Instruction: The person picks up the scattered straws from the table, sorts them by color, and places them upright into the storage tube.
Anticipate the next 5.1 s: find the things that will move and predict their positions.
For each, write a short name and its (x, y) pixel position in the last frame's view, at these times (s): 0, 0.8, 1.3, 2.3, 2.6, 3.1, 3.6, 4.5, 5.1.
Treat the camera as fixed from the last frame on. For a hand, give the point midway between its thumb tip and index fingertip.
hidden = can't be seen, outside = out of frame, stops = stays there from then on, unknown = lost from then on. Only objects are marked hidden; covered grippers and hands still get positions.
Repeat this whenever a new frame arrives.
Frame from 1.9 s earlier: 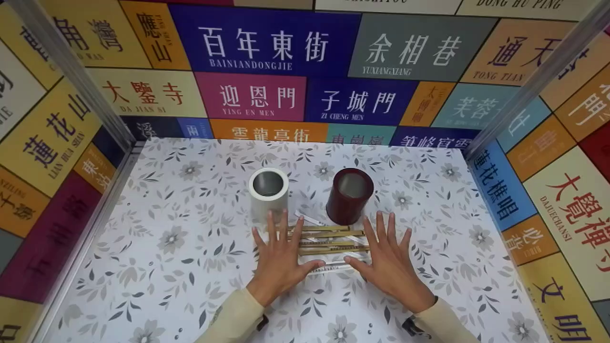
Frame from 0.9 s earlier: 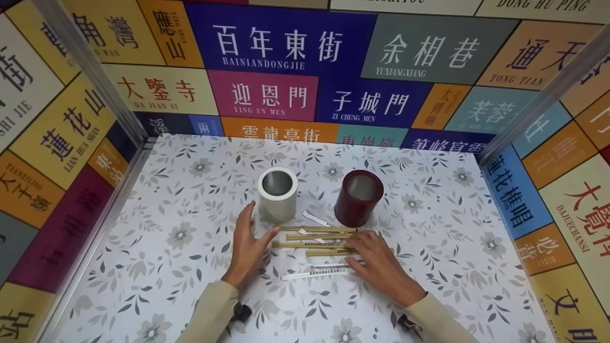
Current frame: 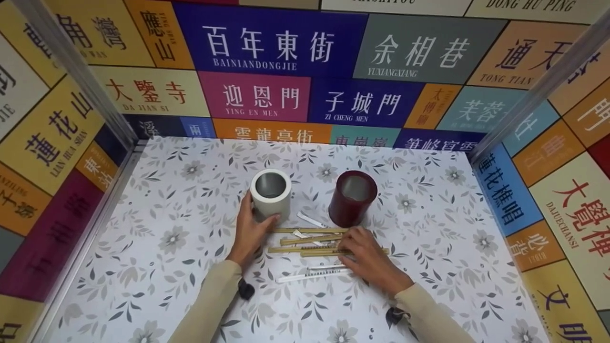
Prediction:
gold wrapped straw: (343, 252) (341, 248) (327, 221) (290, 175) (275, 158) (266, 154) (253, 186) stops
right hand: (344, 247) (342, 244) (333, 221) (297, 171) (282, 154) (272, 152) (288, 185) (324, 238) (326, 245)

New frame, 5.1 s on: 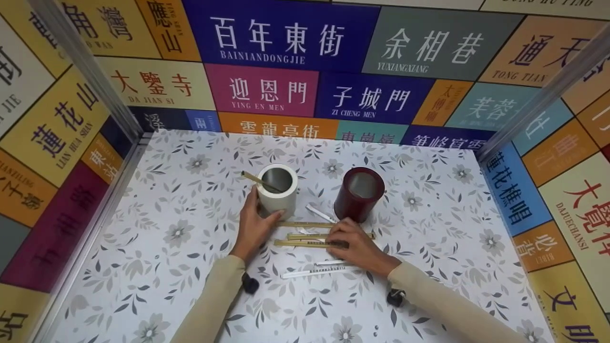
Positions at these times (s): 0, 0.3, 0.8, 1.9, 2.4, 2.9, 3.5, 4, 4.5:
gold wrapped straw: (315, 243) (315, 244) (312, 229) (263, 149) (257, 147) (261, 180) stops
right hand: (332, 241) (332, 241) (332, 231) (286, 159) (268, 152) (289, 174) (317, 207) (327, 230) (334, 234)

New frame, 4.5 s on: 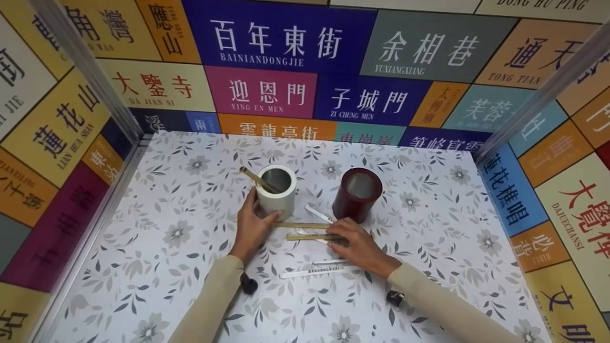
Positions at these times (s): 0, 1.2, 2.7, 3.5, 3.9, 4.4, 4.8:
gold wrapped straw: (326, 237) (320, 233) (270, 149) (258, 179) stops
right hand: (333, 234) (325, 230) (274, 150) (297, 182) (309, 202) (315, 219) (316, 222)

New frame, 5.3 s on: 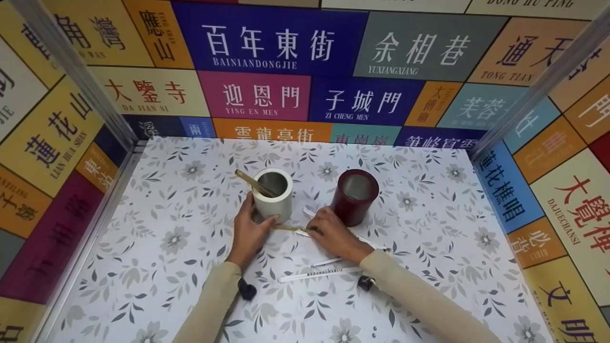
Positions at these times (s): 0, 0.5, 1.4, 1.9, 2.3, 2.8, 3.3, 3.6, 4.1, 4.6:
gold wrapped straw: (309, 231) (311, 230) (311, 241) (311, 223) (290, 198) (274, 168) (269, 163) (255, 182) stops
left hand: (271, 198) (270, 198) (271, 198) (270, 199) (271, 199) (271, 199) (271, 197) (271, 200) (281, 221) (322, 217)
right hand: (313, 227) (316, 227) (320, 239) (321, 222) (301, 197) (281, 167) (276, 162) (291, 173) (330, 201) (342, 230)

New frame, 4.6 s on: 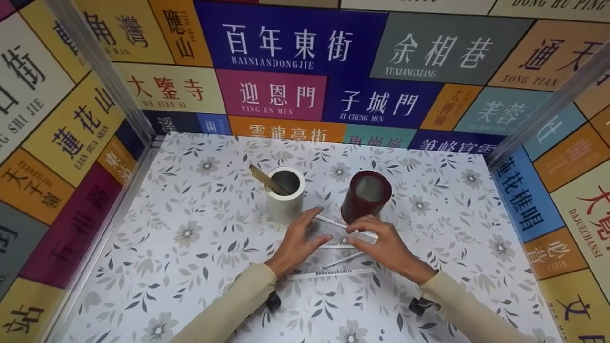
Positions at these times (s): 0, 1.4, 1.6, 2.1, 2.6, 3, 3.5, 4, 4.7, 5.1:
white wrapped straw: (355, 255) (357, 255) (358, 255) (379, 233) (392, 177) (373, 180) (365, 177) stops
left hand: (333, 217) (365, 195) stops
right hand: (353, 231) (363, 249) (364, 249) (384, 229) (393, 175) (383, 178) (382, 201) (368, 227) (353, 237) (350, 243)

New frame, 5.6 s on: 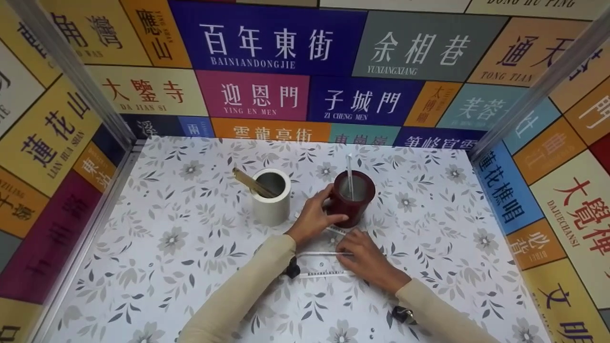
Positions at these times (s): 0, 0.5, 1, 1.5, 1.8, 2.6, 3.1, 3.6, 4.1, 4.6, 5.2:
white wrapped straw: (336, 253) (364, 241) (359, 198) (345, 172) (340, 170) (341, 170) (342, 175) stops
white wrapped straw: (322, 273) (322, 273) (322, 273) (322, 273) (322, 273) (322, 273) (322, 273) (322, 273) (323, 273) (322, 277) (348, 263)
right hand: (344, 249) (372, 237) (367, 195) (349, 165) (347, 166) (351, 171) (367, 198) (352, 235) (329, 269) (329, 272) (357, 259)

